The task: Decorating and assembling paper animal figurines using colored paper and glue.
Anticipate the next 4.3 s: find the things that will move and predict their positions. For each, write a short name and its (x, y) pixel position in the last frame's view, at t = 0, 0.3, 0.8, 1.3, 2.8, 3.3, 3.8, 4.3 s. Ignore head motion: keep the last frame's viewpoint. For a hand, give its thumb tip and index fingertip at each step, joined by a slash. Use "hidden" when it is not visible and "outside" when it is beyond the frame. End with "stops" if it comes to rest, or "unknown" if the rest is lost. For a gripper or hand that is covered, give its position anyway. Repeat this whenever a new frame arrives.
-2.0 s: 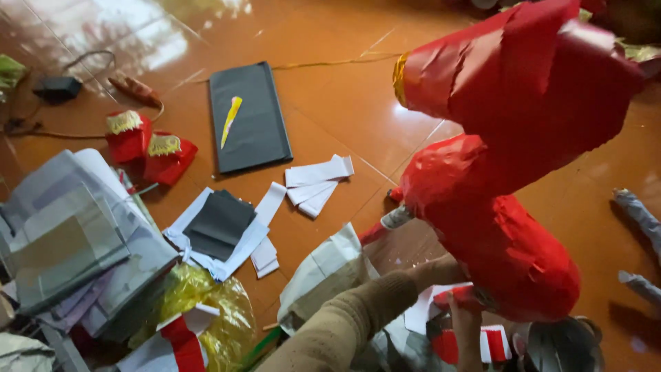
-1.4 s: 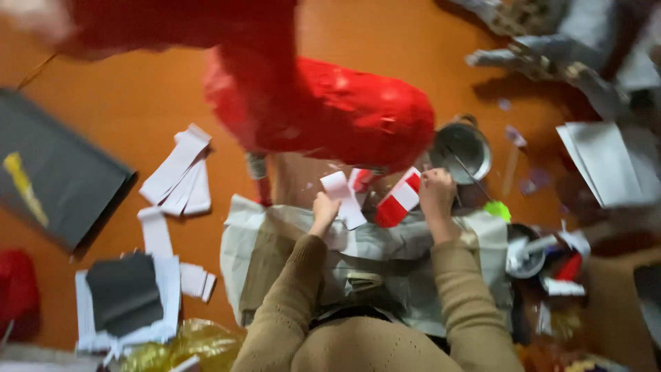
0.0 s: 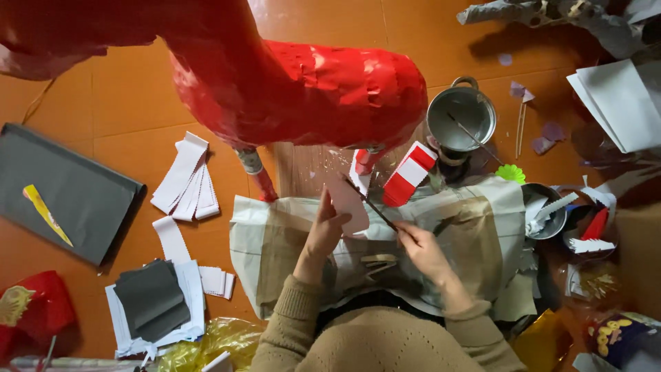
red paper horse: (274, 83) (274, 83) (274, 83) (274, 83) (292, 76) (305, 72) (299, 74) (294, 66)
red and white paper strip: (347, 205) (343, 199) (345, 213) (301, 206) (257, 158) (265, 162) (231, 164) (262, 170)
thin glue brush: (370, 204) (355, 216) (353, 204) (358, 227) (456, 137) stops
left hand: (349, 218)/(329, 183) (336, 206)/(328, 180) (347, 243)/(340, 206) (305, 203)/(307, 199) (273, 175)/(240, 155) (281, 154)/(268, 157) (234, 173)/(221, 171) (268, 170)/(245, 154)
right hand: (401, 235)/(392, 226) (390, 241)/(380, 231) (358, 230)/(358, 234) (398, 245)/(390, 238) (280, 143)/(276, 147) (284, 146)/(275, 153) (243, 166)/(244, 146) (265, 168)/(262, 158)

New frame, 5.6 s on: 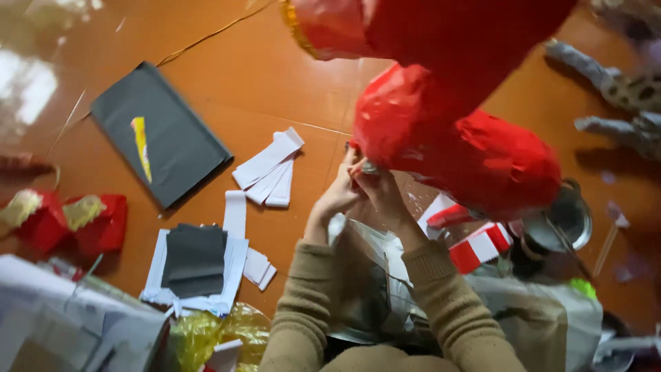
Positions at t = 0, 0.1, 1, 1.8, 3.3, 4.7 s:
red paper horse: (444, 129) (452, 132) (468, 125) outside outside outside
left hand: (372, 188)/(363, 159) (364, 199)/(361, 148) (405, 185)/(403, 160) (254, 42)/(260, 57) (311, 163)/(306, 155) (216, 39)/(197, 35)
right hand: (354, 172)/(354, 173) (358, 178)/(364, 166) (348, 199)/(354, 202) (412, 232)/(419, 236) (402, 226)/(410, 229) (414, 240)/(420, 241)

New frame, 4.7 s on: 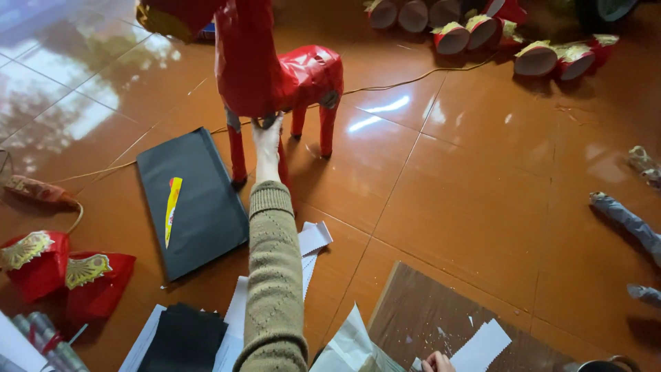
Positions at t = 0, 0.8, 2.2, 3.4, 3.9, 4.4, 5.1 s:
red paper horse: (277, 81) (438, 244) (425, 248) (262, 77) (265, 77) (278, 77) (336, 151)
large grey and brown paper sheet: (353, 349) (353, 349) (353, 349) (353, 349) (353, 349) (353, 349) outside
left hand: (279, 115)/(263, 107) (372, 281)/(363, 264) (369, 293)/(372, 279) (272, 119)/(244, 108) (265, 126)/(242, 106) (272, 209)/(266, 200) outside
right hand: (422, 360)/(428, 364) (419, 236)/(479, 191) (432, 240)/(467, 189) unknown

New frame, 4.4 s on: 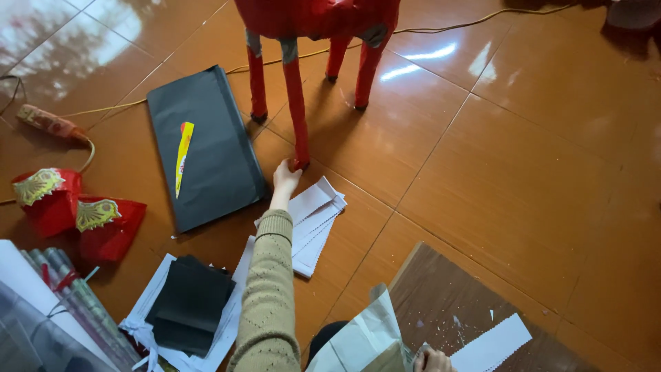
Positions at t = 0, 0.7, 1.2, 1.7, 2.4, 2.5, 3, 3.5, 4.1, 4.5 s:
red paper horse: (315, 23) (373, 112) stops
large grey and brown paper sheet: (364, 339) (366, 350) outside outside outside outside outside outside outside outside
left hand: (299, 171)/(294, 162) (407, 364)/(411, 348) outside/(399, 360) outside unknown
right hand: (423, 360)/(421, 357) (420, 335)/(424, 335) outside outside outside outside outside outside outside outside

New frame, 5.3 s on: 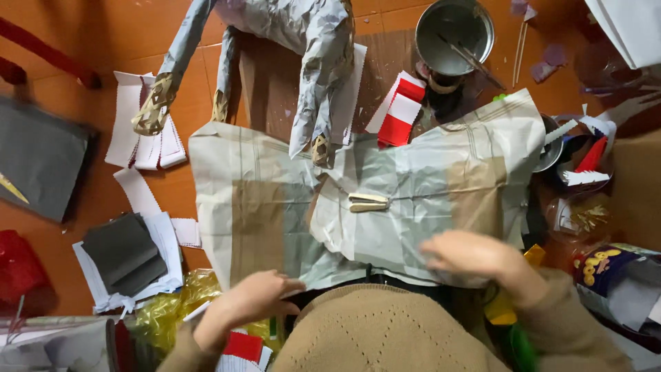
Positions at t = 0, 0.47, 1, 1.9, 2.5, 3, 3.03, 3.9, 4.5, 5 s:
large grey and brown paper sheet: (367, 207) (369, 199) (366, 193) (363, 198) (365, 200) (368, 216) (367, 216) (360, 216) (362, 214) (365, 203)
left hand: (298, 308)/(304, 294) (356, 197)/(350, 193) (352, 206)/(346, 195) (355, 213)/(348, 195) (354, 216)/(348, 197) (355, 221)/(348, 201) (355, 221)/(348, 202) (354, 220)/(347, 200) (307, 162)/(302, 165) (297, 156)/(294, 161)
right hand: (429, 263)/(425, 261) (340, 231)/(348, 222) (338, 169)/(339, 159) (332, 174)/(333, 177) (328, 178)/(334, 180) (336, 189)/(340, 188) (336, 189)/(340, 188) (334, 188)/(339, 192) (388, 164)/(394, 158) (390, 160)/(405, 159)

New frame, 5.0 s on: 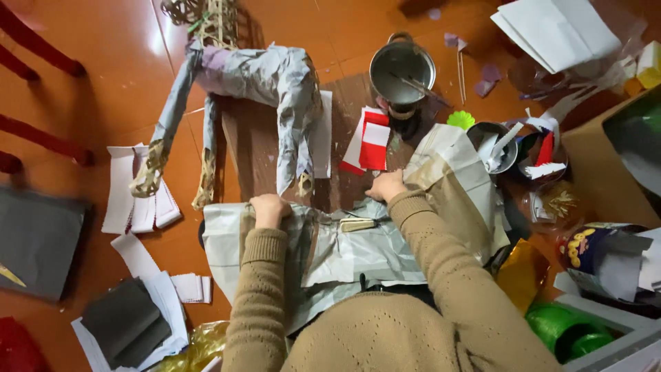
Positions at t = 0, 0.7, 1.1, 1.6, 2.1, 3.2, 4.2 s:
grey papered bamboo horse frame: (260, 81) (260, 81) (254, 92) (277, 85) (297, 110) stops
large grey and brown paper sheet: (351, 232) (349, 247) (362, 239) stops
dark grey paper piece: hidden hidden hidden hidden (522, 230) (579, 230) (298, 199)
left hand: (280, 199)/(277, 203) (265, 199)/(266, 201) (284, 171)/(277, 162) (296, 167)/(289, 169) (266, 181)/(254, 175) (303, 224)/(305, 218) (279, 198)/(289, 198)
right hand: (366, 189)/(381, 185) (345, 208)/(349, 200) (325, 235)/(324, 228) (410, 216)/(404, 204) (530, 250)/(526, 246) (596, 224)/(592, 225) (309, 185)/(308, 168)

